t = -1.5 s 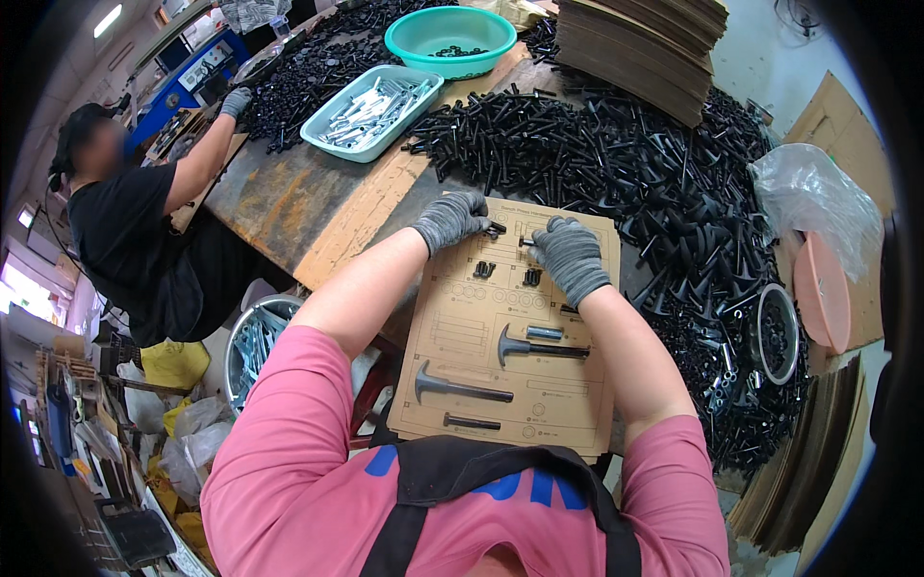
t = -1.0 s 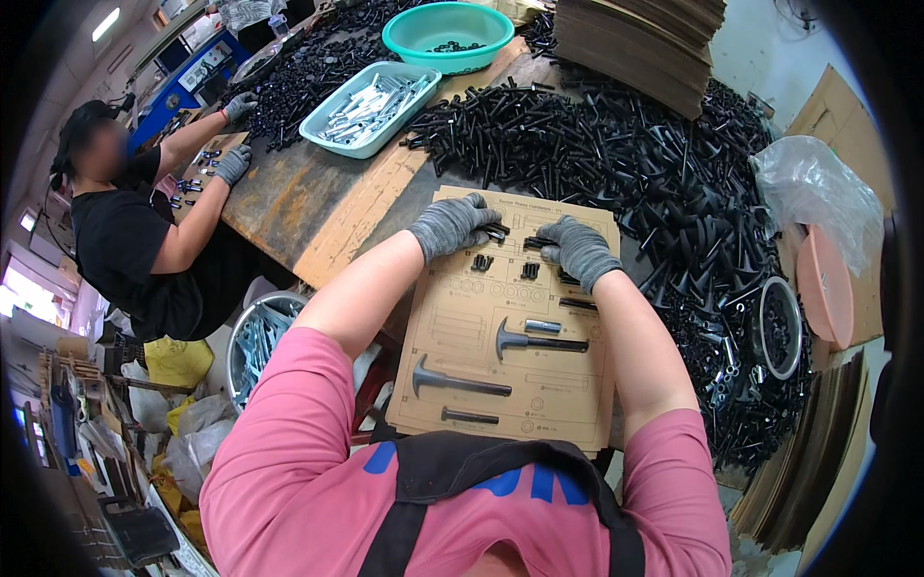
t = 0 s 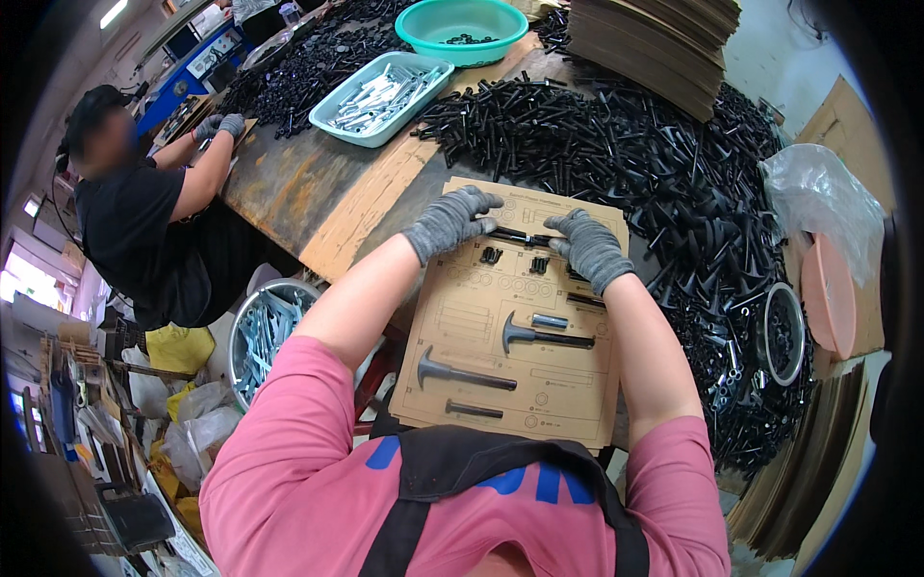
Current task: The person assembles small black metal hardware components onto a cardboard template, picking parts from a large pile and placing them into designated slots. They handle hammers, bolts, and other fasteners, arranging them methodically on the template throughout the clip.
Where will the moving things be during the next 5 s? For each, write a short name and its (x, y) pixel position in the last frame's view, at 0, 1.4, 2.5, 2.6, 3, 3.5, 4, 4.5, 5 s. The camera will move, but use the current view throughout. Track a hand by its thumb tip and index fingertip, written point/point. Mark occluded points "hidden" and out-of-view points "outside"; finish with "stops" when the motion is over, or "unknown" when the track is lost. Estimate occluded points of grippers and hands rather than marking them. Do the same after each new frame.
flat silver wrench: hidden hidden hidden (325, 323) (483, 362) (532, 358) (540, 351) (464, 209) (466, 212)
left hand: (495, 231)/(500, 210) (299, 292)/(293, 282) (298, 318)/(294, 314) (317, 310)/(314, 306) (499, 365)/(510, 347) (535, 365)/(549, 334) (513, 343)/(519, 324) (463, 224)/(449, 211) (471, 233)/(455, 218)
right hand: (552, 242)/(549, 226) (542, 302)/(537, 286) (508, 349)/(500, 333) (479, 351)/(472, 326) (512, 371)/(489, 367) (538, 384)/(525, 361) (565, 352)/(559, 328) (666, 356)/(668, 337) (760, 321)/(769, 294)

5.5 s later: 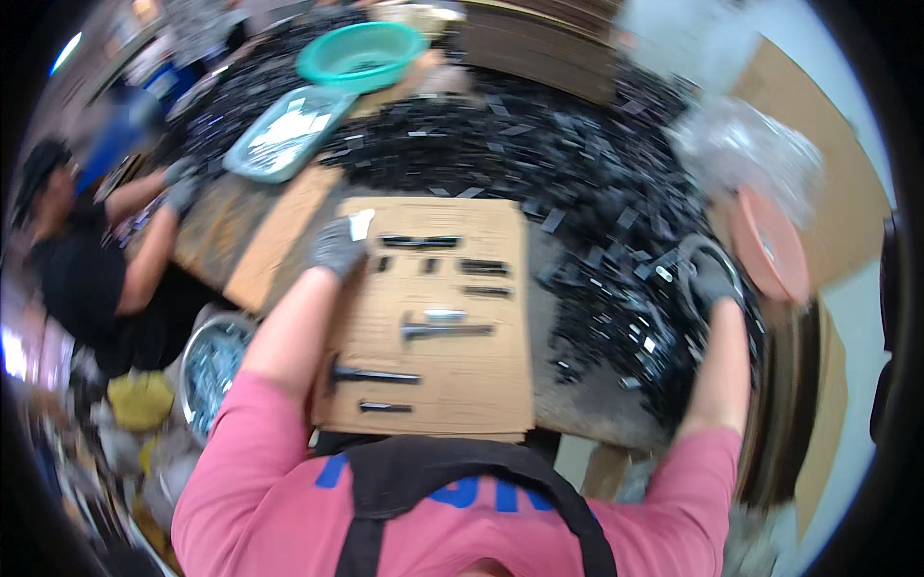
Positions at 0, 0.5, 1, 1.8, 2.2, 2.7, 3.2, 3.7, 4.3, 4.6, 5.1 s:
flat silver wrench: (360, 228) (343, 224) (356, 234) (340, 245) stops
black washers: hidden hidden hidden (420, 243) (415, 209) (406, 225) (407, 225) (403, 220) (410, 216) (417, 217) (402, 219)
left hand: (368, 240)/(360, 229) (343, 238)/(337, 231) (348, 233)/(348, 232) (406, 235)/(411, 215) (385, 208)/(387, 202) (394, 221)/(392, 210) (395, 225)/(396, 217) (395, 224)/(396, 218) (394, 223)/(398, 216) (405, 219)/(419, 214) (381, 233)/(405, 226)
right hand: (688, 274)/(691, 255) (679, 273)/(681, 258) (701, 257)/(702, 254) (437, 241)/(432, 229) (419, 210)/(417, 204) (413, 224)/(410, 216) (415, 225)/(414, 217) (410, 223)/(410, 219) (539, 210)/(537, 205) (691, 236)/(692, 225) (674, 235)/(673, 224)

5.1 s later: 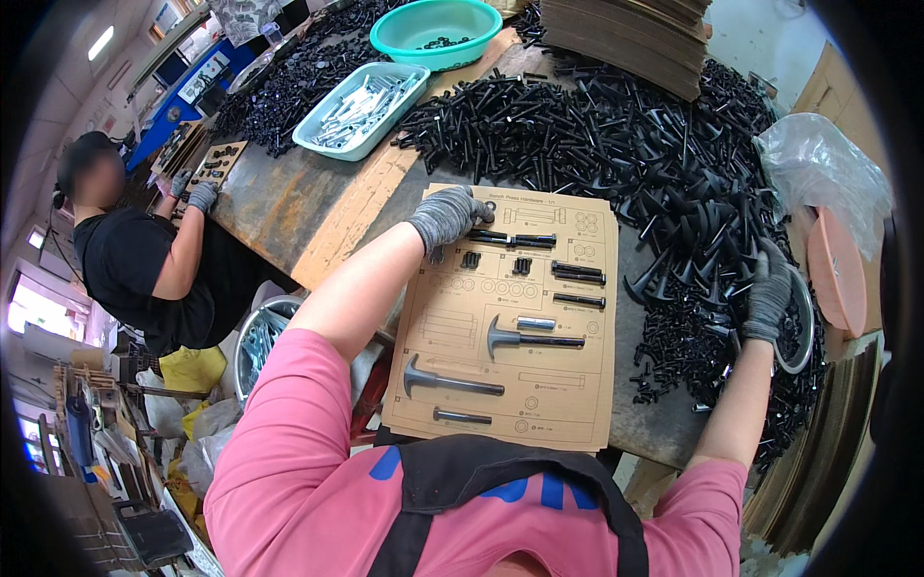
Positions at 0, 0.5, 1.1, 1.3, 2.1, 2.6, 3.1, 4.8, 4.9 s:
printed cardboard template: (505, 313) (505, 313) (500, 320) (494, 316) (332, 268) (331, 250) (318, 258) stops
black washers: (488, 209) (334, 183) stops
left hand: (464, 223)/(490, 217) (420, 236)/(419, 226) (392, 416)/(391, 397) (369, 399)/(378, 393) (239, 291)/(246, 289) (228, 287)/(235, 284) (440, 265)/(435, 227) (512, 342)/(518, 319) (511, 342)/(516, 316)
right hand: (760, 255)/(760, 243) (609, 221)/(609, 204) (622, 210)/(628, 203) (614, 210)/(613, 197) (441, 195)/(453, 183) (404, 198)/(409, 193) (635, 265)/(631, 250) (615, 341)/(621, 327) (606, 346)/(611, 330)

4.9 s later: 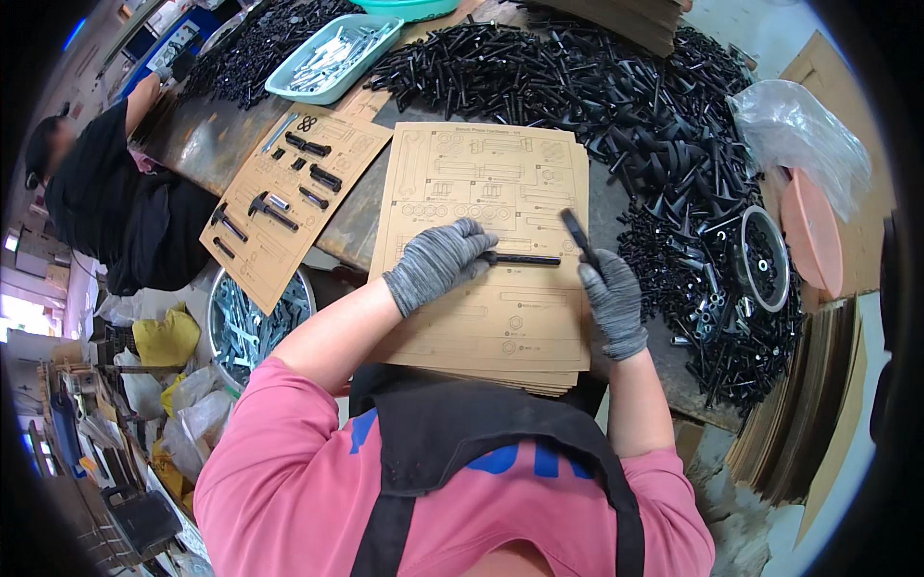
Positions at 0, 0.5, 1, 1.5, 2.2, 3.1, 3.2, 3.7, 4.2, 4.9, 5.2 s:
black hammer-shaped bolt: (580, 241) (435, 303) stops
silver metal sleeve: hidden hidden hidden hidden (505, 287) (516, 242) stops
pair of long black bolts: hidden hidden hidden hidden hidden hidden hidden hidden hidden (574, 180) (552, 202)
thin black bolt: hidden hidden hidden hidden hidden hidden hidden hidden hidden (660, 271) (587, 193)
left hand: (484, 267)/(488, 241) (406, 311)/(407, 279) (396, 310)/(400, 293) (401, 247)/(396, 229) (413, 244)/(410, 229) (396, 241)/(397, 231) (395, 236)/(396, 227) (654, 326)/(664, 307) (685, 348)/(688, 340) (558, 189)/(571, 179) (525, 213)/(537, 199)
right hand: (580, 272)/(585, 258) (488, 316)/(491, 298) (501, 313)/(499, 303) (684, 265)/(691, 248) (516, 294)/(516, 275) (650, 309)/(659, 298) (692, 345)/(706, 342) (693, 372)/(708, 369) (696, 378)/(707, 374) (670, 289)/(670, 275) (586, 203)/(587, 188)

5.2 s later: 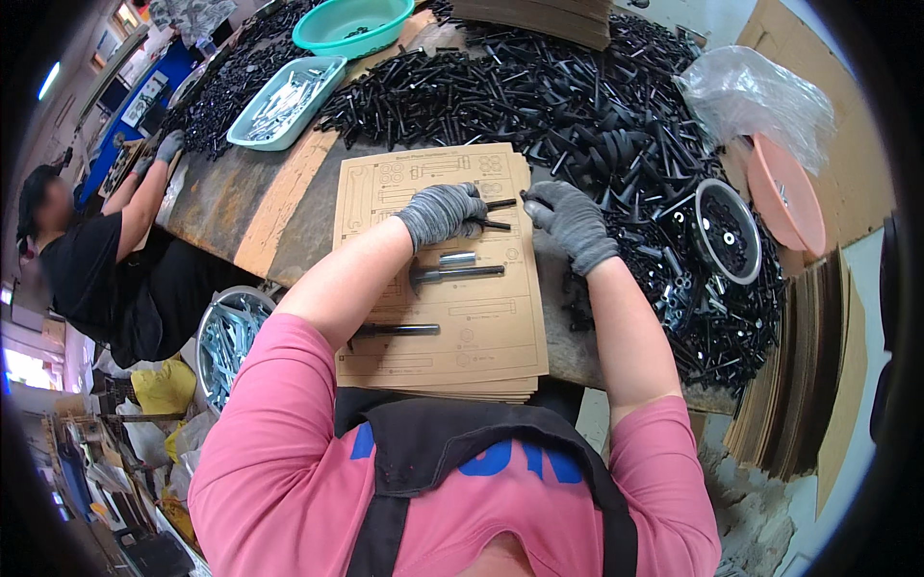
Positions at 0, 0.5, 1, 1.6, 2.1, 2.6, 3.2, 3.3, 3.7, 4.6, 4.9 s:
thin black bolt: (527, 199) hidden hidden hidden (507, 239) (499, 239) (499, 239) (501, 238) (498, 235) stops
long black bolt: hidden hidden hidden (489, 237) (490, 234) (494, 232) (495, 232) (495, 232) (425, 221) (416, 363) (406, 364)
left hand: (472, 229)/(483, 213) (480, 230)/(484, 199) (480, 226)/(480, 196) (472, 241)/(477, 227) (463, 239)/(473, 227) (462, 237)/(477, 228) (467, 237)/(480, 226) (470, 239)/(478, 227) (404, 240)/(402, 227) (388, 375)/(393, 355) (383, 372)/(379, 340)
right hand: (526, 209)/(528, 194) (523, 210)/(522, 189) (530, 207)/(531, 200) (528, 229)/(524, 208) (522, 247)/(525, 227) (521, 246)/(527, 224) (521, 248)/(528, 229) (520, 247)/(527, 227) (520, 242)/(525, 225) (546, 271)/(548, 251) (563, 291)/(566, 270)

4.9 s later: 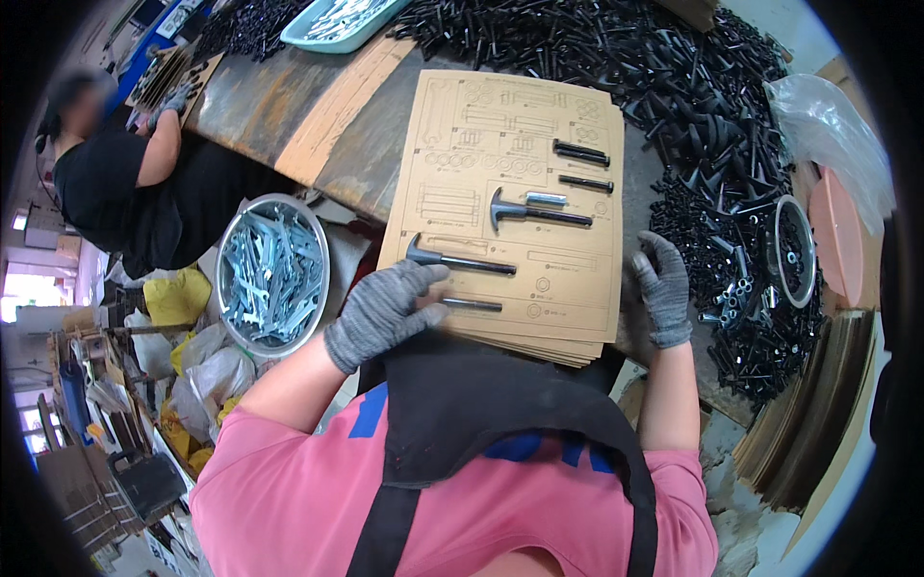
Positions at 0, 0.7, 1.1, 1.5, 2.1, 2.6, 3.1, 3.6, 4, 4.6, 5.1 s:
small black screws: hidden (642, 291) (645, 292) (648, 293) (515, 145) (492, 128) (526, 146) (524, 145) stops
left hand: (441, 310)/(443, 274) (630, 278)/(645, 273) (632, 278)/(638, 279) (640, 267)/(647, 265) (506, 139)/(514, 131) (488, 118)/(493, 104) (522, 157)/(520, 142) (526, 158)/(525, 140) (524, 159)/(523, 139) (515, 160)/(528, 137) (633, 278)/(649, 270)
right hand: (636, 259)/(642, 239) (642, 310)/(655, 293) (642, 306)/(647, 295) (649, 310)/(652, 300) (562, 152)/(559, 143) (511, 145)/(504, 142) (541, 147)/(542, 146) (545, 142)/(545, 137) (644, 211)/(645, 198) (668, 276)/(671, 263) (631, 311)/(645, 296)

